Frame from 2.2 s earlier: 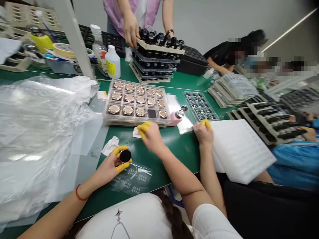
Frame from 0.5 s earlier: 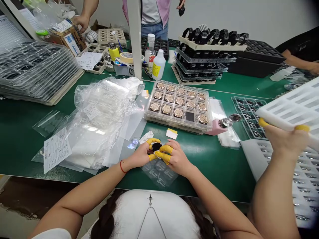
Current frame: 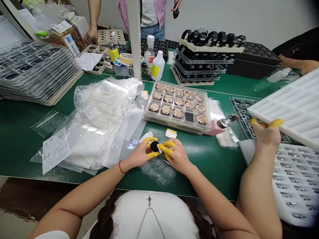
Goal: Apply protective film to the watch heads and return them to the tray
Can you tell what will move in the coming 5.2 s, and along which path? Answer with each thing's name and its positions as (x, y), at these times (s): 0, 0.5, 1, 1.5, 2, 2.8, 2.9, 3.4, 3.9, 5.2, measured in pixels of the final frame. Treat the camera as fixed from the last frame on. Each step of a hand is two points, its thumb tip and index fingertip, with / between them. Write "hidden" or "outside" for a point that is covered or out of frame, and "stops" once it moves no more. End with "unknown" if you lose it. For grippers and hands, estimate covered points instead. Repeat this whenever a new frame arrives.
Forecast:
round rose-gold watch head with black face: (155, 146) (147, 138) (150, 144) (155, 148) (155, 149) (156, 148) stops
small white wiping cloth: (160, 148) (167, 144) stops
small white and yellow scraper card: (171, 133) (171, 133) (171, 133) (171, 133) (171, 133) (171, 133) (170, 133) (169, 138) (157, 139) (176, 143)
clear sheet of printed protective films: (159, 171) (159, 171) (161, 161) (158, 172) stops
left hand: (161, 153)/(158, 141) (153, 146)/(149, 133) (155, 151)/(153, 138) (160, 156)/(159, 142) stops
right hand: (166, 150)/(157, 147) (173, 150)/(171, 140) (178, 147)/(177, 146) (161, 144)/(161, 147) (159, 144)/(159, 147) (163, 141)/(162, 141) (169, 136)/(168, 134) (171, 141)/(169, 139) (164, 141)/(160, 140) (176, 142)/(175, 138)

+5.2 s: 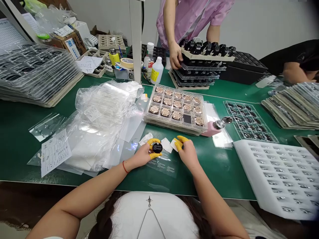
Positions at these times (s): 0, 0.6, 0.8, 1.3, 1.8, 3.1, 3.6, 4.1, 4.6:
round rose-gold watch head with black face: (157, 147) (189, 117) stops
round rose-gold watch head with black face: (176, 116) (176, 116) (176, 115) (155, 147) (157, 152) (154, 148) stops
small white wiping cloth: (166, 145) (166, 145) (166, 145) (166, 145) (166, 145) (154, 145) (164, 138) stops
right hand: (175, 143)/(174, 139) (191, 114)/(189, 113) (180, 115)/(181, 114) (163, 147)/(159, 148) (166, 152)/(165, 152) (157, 147)/(152, 146) (168, 146)/(167, 147) (160, 146)/(161, 148) (159, 146)/(159, 148)

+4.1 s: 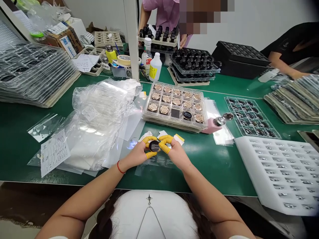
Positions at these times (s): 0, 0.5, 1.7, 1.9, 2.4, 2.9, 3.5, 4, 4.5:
round rose-gold watch head with black face: (154, 146) (154, 146) (156, 146) (156, 146) (156, 148) (156, 147) (156, 148) (156, 147) (174, 115)
small white and yellow scraper card: (178, 139) (178, 139) (178, 140) (170, 142) (157, 141) (157, 156) (157, 146) (172, 137) (176, 139)
right hand: (159, 144)/(161, 147) (158, 144)/(158, 146) (180, 142)/(182, 137) (171, 144)/(170, 142) (163, 143)/(157, 141) (163, 157)/(156, 157) (161, 149)/(156, 147) (174, 137)/(172, 132) (173, 116)/(172, 113)

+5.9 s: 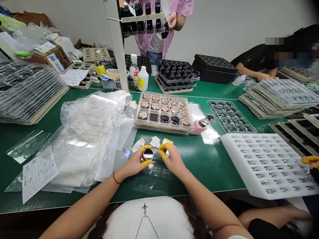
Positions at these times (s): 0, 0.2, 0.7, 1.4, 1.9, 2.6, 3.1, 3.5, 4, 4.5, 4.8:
round rose-gold watch head with black face: (148, 154) (150, 158) (146, 152) (144, 149) (148, 152) stops
small white wiping cloth: (155, 142) (155, 142) (145, 160) (158, 141) stops
small white and yellow scraper card: (167, 143) (168, 144) (169, 143) (169, 143) (169, 143) (169, 143) (169, 143) (170, 144) (151, 146) (147, 155) (151, 159)
left hand: (153, 162)/(153, 148) (154, 166)/(155, 152) (153, 161)/(152, 149) (148, 153)/(145, 142) (152, 158)/(151, 147) (153, 160)/(152, 147) (153, 160)/(152, 148) (153, 160)/(152, 149) (154, 160)/(153, 147) (155, 160)/(153, 149) (154, 161)/(153, 151)
right hand: (161, 153)/(159, 154) (167, 150)/(166, 148) (148, 156)/(146, 157) (155, 146)/(153, 147) (155, 145)/(155, 147) (152, 149)/(152, 150) (153, 149)/(152, 148) (171, 144)/(171, 143) (154, 151)/(153, 152) (154, 157)/(148, 156) (159, 157)/(153, 155)

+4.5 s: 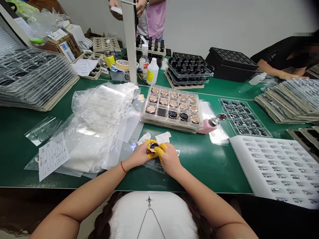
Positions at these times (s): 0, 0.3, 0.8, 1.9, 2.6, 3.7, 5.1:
round rose-gold watch head with black face: (154, 146) (155, 147) (155, 140) (162, 112) stops
round rose-gold watch head with black face: (151, 110) (151, 110) (151, 110) (153, 145) (154, 148) (152, 142) (151, 143)
small white and yellow scraper card: (153, 149) (156, 153) (176, 141) stops
left hand: (160, 154)/(159, 144) (160, 156)/(159, 145) (159, 153)/(157, 136) (156, 147)/(154, 143) (158, 155)/(159, 143) (158, 148)/(152, 138) (154, 149)/(152, 136)
right hand: (159, 152)/(153, 150) (164, 152)/(159, 150) (158, 135)/(157, 128) (152, 141)/(150, 139) (175, 147)/(173, 144) (161, 140)/(160, 137) (174, 142)/(173, 143)

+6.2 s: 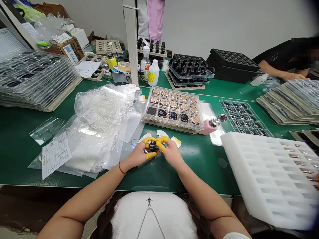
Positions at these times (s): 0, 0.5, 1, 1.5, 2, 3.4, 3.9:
round rose-gold watch head with black face: (153, 147) (153, 145) (154, 147) (155, 147) (156, 148) (151, 110) (151, 110)
small white and yellow scraper card: (176, 141) (173, 140) (158, 147) (157, 140) (156, 155) hidden hidden
right hand: (157, 143)/(156, 145) (168, 141)/(169, 137) (162, 149)/(159, 147) (164, 145)/(158, 142) (163, 155)/(156, 155) (154, 103)/(153, 103) (153, 99)/(154, 97)

